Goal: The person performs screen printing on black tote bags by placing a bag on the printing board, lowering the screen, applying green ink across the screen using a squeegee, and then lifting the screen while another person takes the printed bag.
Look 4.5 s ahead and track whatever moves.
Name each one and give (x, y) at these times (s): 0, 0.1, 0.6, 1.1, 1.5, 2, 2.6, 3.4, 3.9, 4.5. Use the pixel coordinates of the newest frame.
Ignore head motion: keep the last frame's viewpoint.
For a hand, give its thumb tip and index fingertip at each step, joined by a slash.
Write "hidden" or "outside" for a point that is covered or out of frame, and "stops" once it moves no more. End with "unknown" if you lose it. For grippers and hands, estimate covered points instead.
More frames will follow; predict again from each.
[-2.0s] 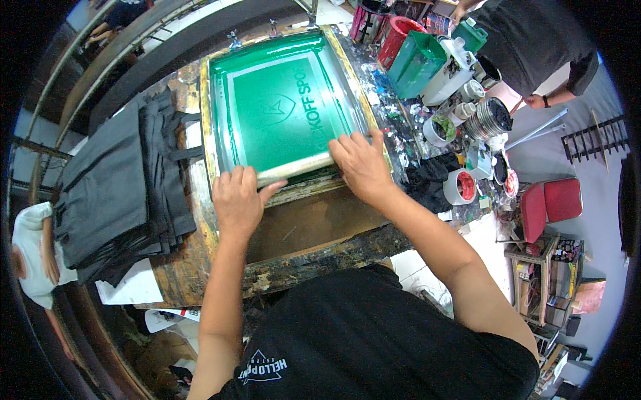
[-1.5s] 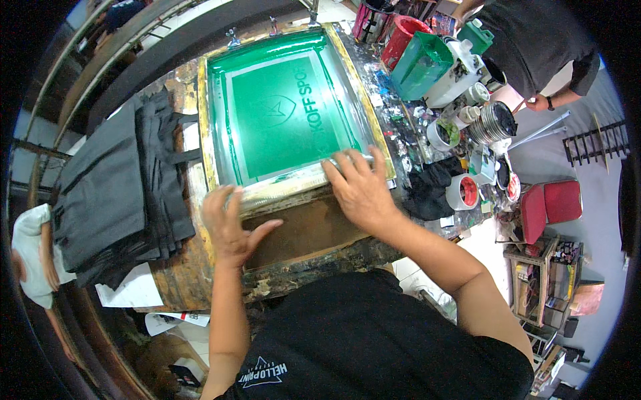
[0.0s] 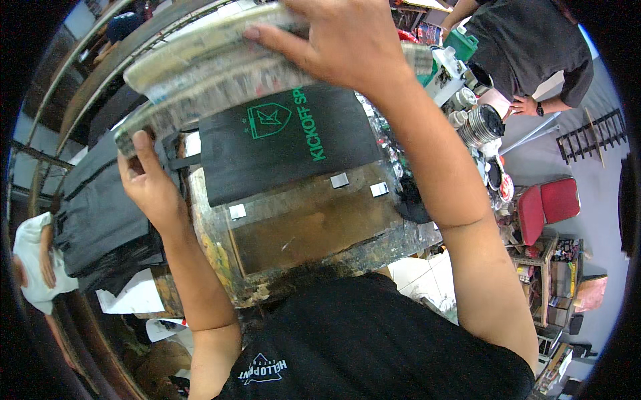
wooden squeegee: (255, 38) (244, 16) outside outside outside outside outside outside outside outside
screen printing frame with green ink: (260, 80) (254, 56) (250, 26) (249, 31) (242, 31) (238, 31) (252, 25) (243, 34) (254, 28) (250, 30)
black tote bag: (288, 138) (288, 138) (282, 125) (280, 124) (201, 181) (108, 216) hidden hidden hidden hidden
black tote bag: hidden hidden hidden hidden hidden hidden (111, 186) (99, 200) (265, 154) (287, 138)
left hand: (141, 138)/(135, 127) (137, 140)/(118, 132) (232, 189)/(205, 193) (212, 165)/(190, 140) (112, 185)/(105, 157) (57, 274)/(52, 281) (148, 168)/(136, 177) (136, 172)/(131, 177) (347, 116)/(332, 114) (272, 121)/(243, 111)
right hand: (250, 36)/(297, 15) outside outside outside outside outside outside outside outside outside

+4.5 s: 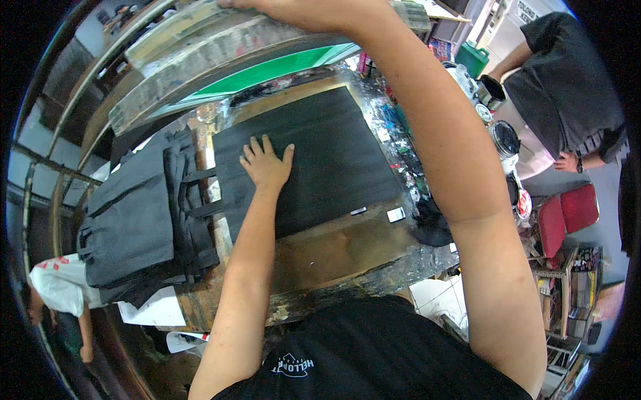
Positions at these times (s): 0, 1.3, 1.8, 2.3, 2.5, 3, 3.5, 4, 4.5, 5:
wooden squeegee: (225, 22) (226, 15) (219, 15) (219, 19) (223, 17) (238, 14) (220, 20) (219, 25) (218, 29) (218, 33)
black tote bag: (306, 162) (303, 151) (307, 156) (308, 148) (297, 154) (300, 153) (300, 157) (300, 156) (297, 157) (306, 154)
left hand: (290, 146)/(261, 136) (277, 120)/(248, 118) (271, 119)/(239, 123) (265, 118)/(258, 131) (251, 117)/(229, 127) (296, 138)/(267, 119) (330, 183)/(309, 153) (342, 191)/(318, 161) (339, 189)/(309, 162) (289, 165)/(259, 139)

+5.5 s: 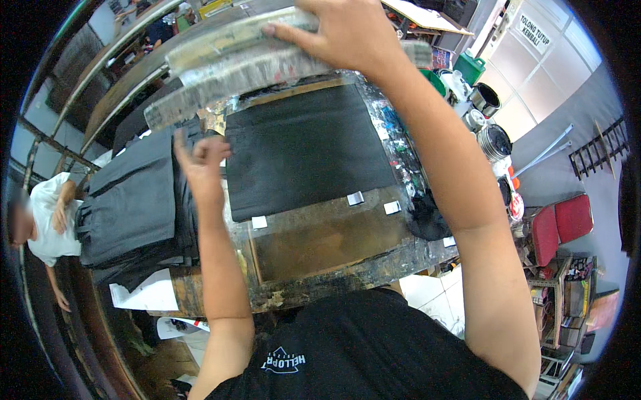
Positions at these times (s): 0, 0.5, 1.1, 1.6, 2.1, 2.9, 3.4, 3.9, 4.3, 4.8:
wooden squeegee: (265, 35) (304, 167) (307, 183) (306, 191) (308, 189) (307, 191) (306, 185) (307, 190) (297, 146) (285, 90)
screen printing frame with green ink: (280, 72) (304, 145) stops
left hand: (218, 141)/(187, 131) (267, 232)/(228, 210) (270, 235)/(228, 211) (271, 241)/(227, 215) (270, 237)/(228, 213) (267, 241)/(233, 218) (265, 234)/(222, 204) (288, 203)/(275, 189) (280, 158)/(266, 147) (273, 100)/(260, 89)
right hand: (270, 30)/(308, 13) (346, 167)/(332, 144) (346, 185)/(336, 161) (349, 191)/(335, 172) (349, 191)/(336, 169) (343, 192)/(333, 174) (348, 187)/(336, 163) (340, 196)/(333, 175) (329, 151)/(322, 133) (311, 93)/(306, 76)

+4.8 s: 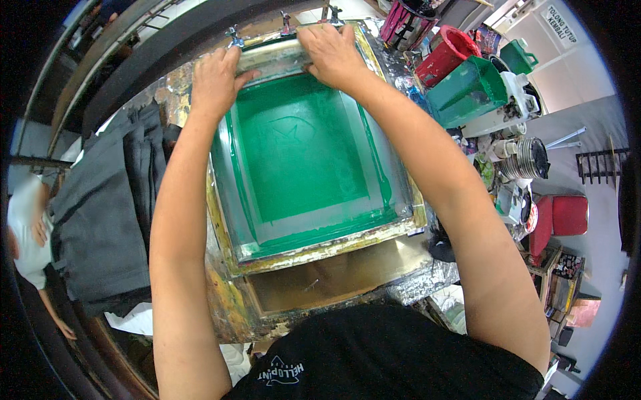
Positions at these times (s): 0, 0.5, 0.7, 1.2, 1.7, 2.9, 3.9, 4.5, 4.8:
wooden squeegee: (272, 56) (280, 36) (276, 34) (309, 198) (311, 227) outside outside outside outside
screen printing frame with green ink: (301, 148) (301, 148) (301, 148) (301, 148) (302, 152) (260, 17) (272, 9) (279, 8) (257, 9)
black tote bag: (183, 158) (183, 158) (183, 158) (183, 158) (183, 158) (316, 138) (108, 243) hidden hidden
left hand: (255, 70)/(235, 56) (242, 99)/(203, 56) (247, 267)/(195, 216) (255, 262)/(224, 238) (242, 254)/(203, 231) (238, 206)/(213, 203) (71, 307)/(60, 306) (231, 302)/(229, 300) (137, 265)/(118, 252)
right hand: (310, 59)/(303, 36) (309, 44)/(311, 15) (307, 49)/(316, 19) (361, 199)/(354, 174) (339, 236)/(365, 203) unknown

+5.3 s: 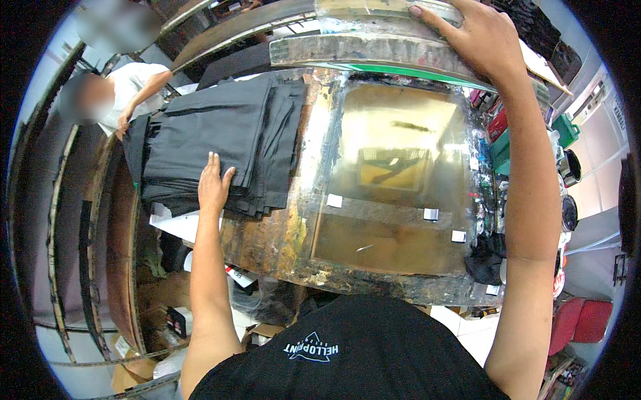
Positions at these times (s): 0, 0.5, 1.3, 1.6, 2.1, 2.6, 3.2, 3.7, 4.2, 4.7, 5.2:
wooden squeegee: (396, 12) (403, 15) (400, 14) (396, 8) (401, 16) (395, 17) (383, 20) (376, 16) (385, 31) (393, 44) (396, 168)
screen printing frame with green ink: (396, 56) (412, 60) (419, 59) (421, 57) (427, 62) (416, 61) (422, 68) (421, 66) (404, 62) (402, 72) (398, 142)
black tote bag: (205, 135) (236, 138) (394, 154) (393, 151) (398, 142) (393, 138) (389, 148) (393, 150) (396, 151) (312, 124) (312, 124)
left hand: (230, 169)/(218, 157) (263, 142)/(264, 138) (394, 122)/(374, 116) (389, 112)/(355, 106) (382, 106)/(372, 117) (381, 106)/(359, 100) (397, 199)/(390, 167) unknown
right hand: (414, 6)/(460, 18) (414, 4)/(456, 12) (410, 2)/(448, 20) outside/(449, 17) (407, 1)/(454, 30) (408, 2)/(450, 22) (410, 4)/(457, 36) (411, 1)/(455, 34) (411, 1)/(454, 20) (411, 21)/(452, 36) (431, 182)/(431, 156)

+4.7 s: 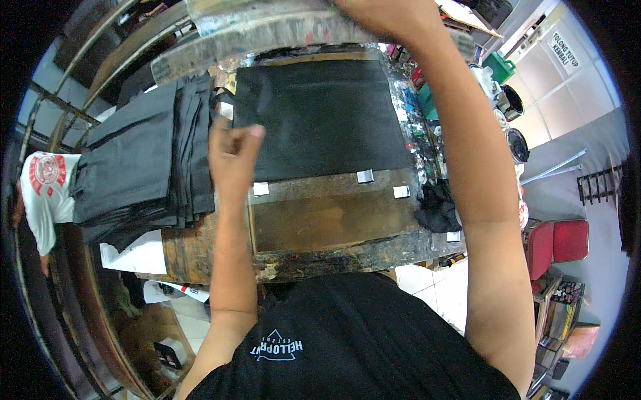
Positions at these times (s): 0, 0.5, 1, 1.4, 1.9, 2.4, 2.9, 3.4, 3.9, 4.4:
wooden squeegee: (280, 8) (315, 139) (318, 141) (313, 96) (307, 51) (304, 49) (306, 83) (314, 149) (316, 176) (321, 188)
screen printing frame with green ink: (295, 35) (312, 111) (309, 115) (313, 112) (316, 116) stops
left hand: (257, 132)/(234, 116) (267, 195)/(232, 172) (273, 204)/(230, 179) (275, 207)/(232, 180) (268, 182)/(232, 144) (295, 54)/(273, 51) (296, 88)/(272, 86) (304, 158)/(276, 153) (302, 199)/(276, 169) (260, 215)/(235, 190)
right hand: outside (357, 144)/(350, 117) (359, 152)/(355, 121) (352, 106)/(350, 83) (335, 55)/(332, 39) (330, 55)/(324, 41) (336, 86)/(332, 72) (351, 147)/(345, 140) (349, 183)/(339, 162) (345, 199)/(334, 179)

